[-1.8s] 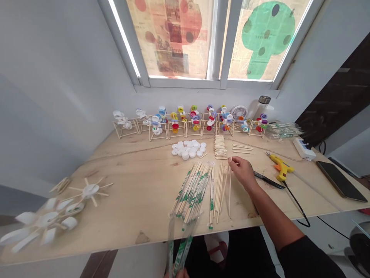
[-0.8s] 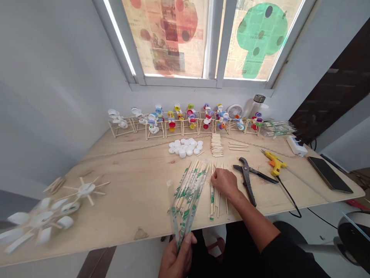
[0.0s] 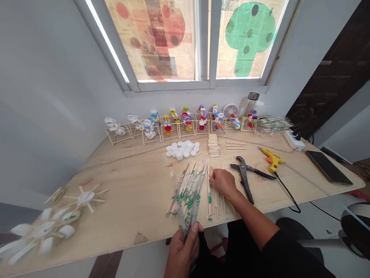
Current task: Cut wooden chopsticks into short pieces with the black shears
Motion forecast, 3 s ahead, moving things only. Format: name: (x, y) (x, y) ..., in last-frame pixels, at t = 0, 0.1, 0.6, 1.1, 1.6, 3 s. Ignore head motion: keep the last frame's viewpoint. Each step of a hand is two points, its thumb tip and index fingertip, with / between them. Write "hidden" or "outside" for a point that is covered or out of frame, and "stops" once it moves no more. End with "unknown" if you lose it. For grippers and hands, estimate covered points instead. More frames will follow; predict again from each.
bunch of empty clear and green chopstick wrappers: (188, 210) (188, 209) (189, 210) (189, 210) (189, 211) (187, 193)
wooden chopstick pair with green-printed wrapper: (209, 192) (209, 192) (211, 192) (210, 192) (219, 194) hidden
left hand: (197, 223)/(201, 232) (197, 222)/(201, 230) (198, 221)/(201, 230) (197, 222)/(202, 230) (198, 223)/(201, 231) (199, 199)/(202, 204)
right hand: (213, 177)/(214, 179) (214, 177)/(215, 179) (211, 179)/(213, 178) (208, 178)/(211, 175) (213, 177)/(213, 177) (216, 198)/(214, 183)

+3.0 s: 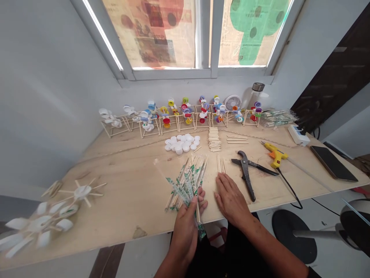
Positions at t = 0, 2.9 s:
bunch of empty clear and green chopstick wrappers: (186, 190) (155, 229)
left hand: (198, 197)/(202, 201) (173, 240)/(176, 249)
right hand: (216, 194)/(214, 179) (204, 163)/(207, 167)

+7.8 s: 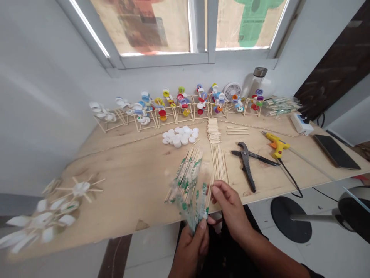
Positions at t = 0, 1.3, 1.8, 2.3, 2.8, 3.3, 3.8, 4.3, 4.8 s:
bunch of empty clear and green chopstick wrappers: (192, 207) (156, 234) (152, 229) (153, 224) (172, 204) (178, 197) (179, 202) (182, 209) (186, 211)
wooden chopstick pair with green-printed wrapper: (209, 196) (225, 176) hidden hidden hidden hidden hidden hidden hidden
wooden chopstick pair with green-printed wrapper: hidden (193, 182) (193, 182) (196, 183) (196, 186) (202, 186) (206, 189) (207, 193) (211, 192)
left hand: (207, 221)/(211, 226) (174, 237)/(175, 243) (171, 234)/(175, 240) (173, 225)/(176, 233) (189, 207)/(191, 205) (192, 203)/(196, 230) (200, 210)/(199, 228) (198, 215)/(200, 227) (200, 220)/(202, 226)
right hand: (212, 188)/(209, 196) (217, 149)/(219, 145) (196, 161)/(203, 161) (199, 157)/(201, 164) (201, 159)/(203, 168) (203, 164)/(203, 168) (213, 159)/(207, 166) (207, 180)/(203, 193) (218, 169)/(213, 174)

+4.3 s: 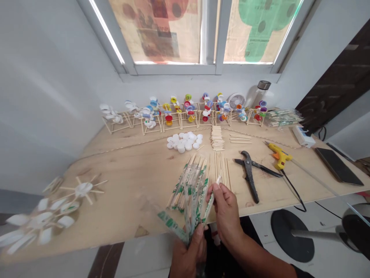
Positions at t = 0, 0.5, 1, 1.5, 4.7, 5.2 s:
bunch of empty clear and green chopstick wrappers: (186, 216) (189, 219) (181, 227) (172, 236) hidden (176, 227)
wooden chopstick pair with green-printed wrapper: (211, 201) (215, 200) (232, 170) (229, 185) hidden hidden
wooden chopstick pair with green-printed wrapper: hidden hidden (200, 189) (200, 189) (222, 175) hidden
right hand: (212, 187)/(207, 201) (224, 177)/(218, 182) (246, 144)/(243, 146) (220, 155)/(220, 155) (229, 147)/(225, 149) (209, 211)/(202, 198)

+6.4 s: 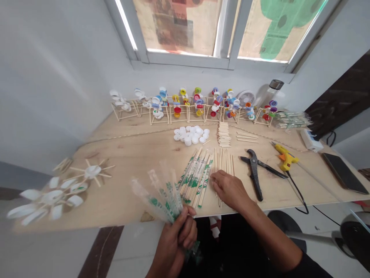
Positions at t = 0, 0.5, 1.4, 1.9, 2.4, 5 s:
bunch of empty clear and green chopstick wrappers: (165, 203) (165, 204) (173, 206) (170, 206) (183, 210) (159, 223)
wooden chopstick pair with green-printed wrapper: (205, 184) (205, 184) (206, 184) (210, 183) (209, 195) (221, 181)
left hand: (189, 209)/(194, 215) (188, 210)/(195, 219) (194, 213)/(200, 222) (192, 212)/(197, 221) (208, 209)/(212, 205) (184, 228)/(180, 231)
right hand: (214, 182)/(212, 180) (207, 173)/(213, 173) (215, 169)/(216, 171) (213, 167)/(213, 171) (212, 176)/(214, 182) (221, 160)/(218, 161)

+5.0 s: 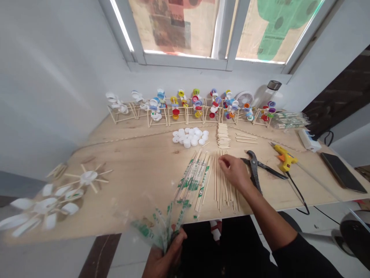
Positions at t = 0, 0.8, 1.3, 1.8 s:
bunch of empty clear and green chopstick wrappers: (159, 229) (159, 226) (168, 225) (185, 207)
wooden chopstick pair with green-printed wrapper: (202, 188) (200, 189) (214, 187) (213, 192)
left hand: (185, 235)/(181, 237) (183, 233)/(179, 227) (191, 230)/(187, 232) (210, 212)/(210, 213)
right hand: (221, 163)/(218, 163) (204, 173)/(210, 173) (213, 174)/(214, 175) (212, 176)/(214, 181)

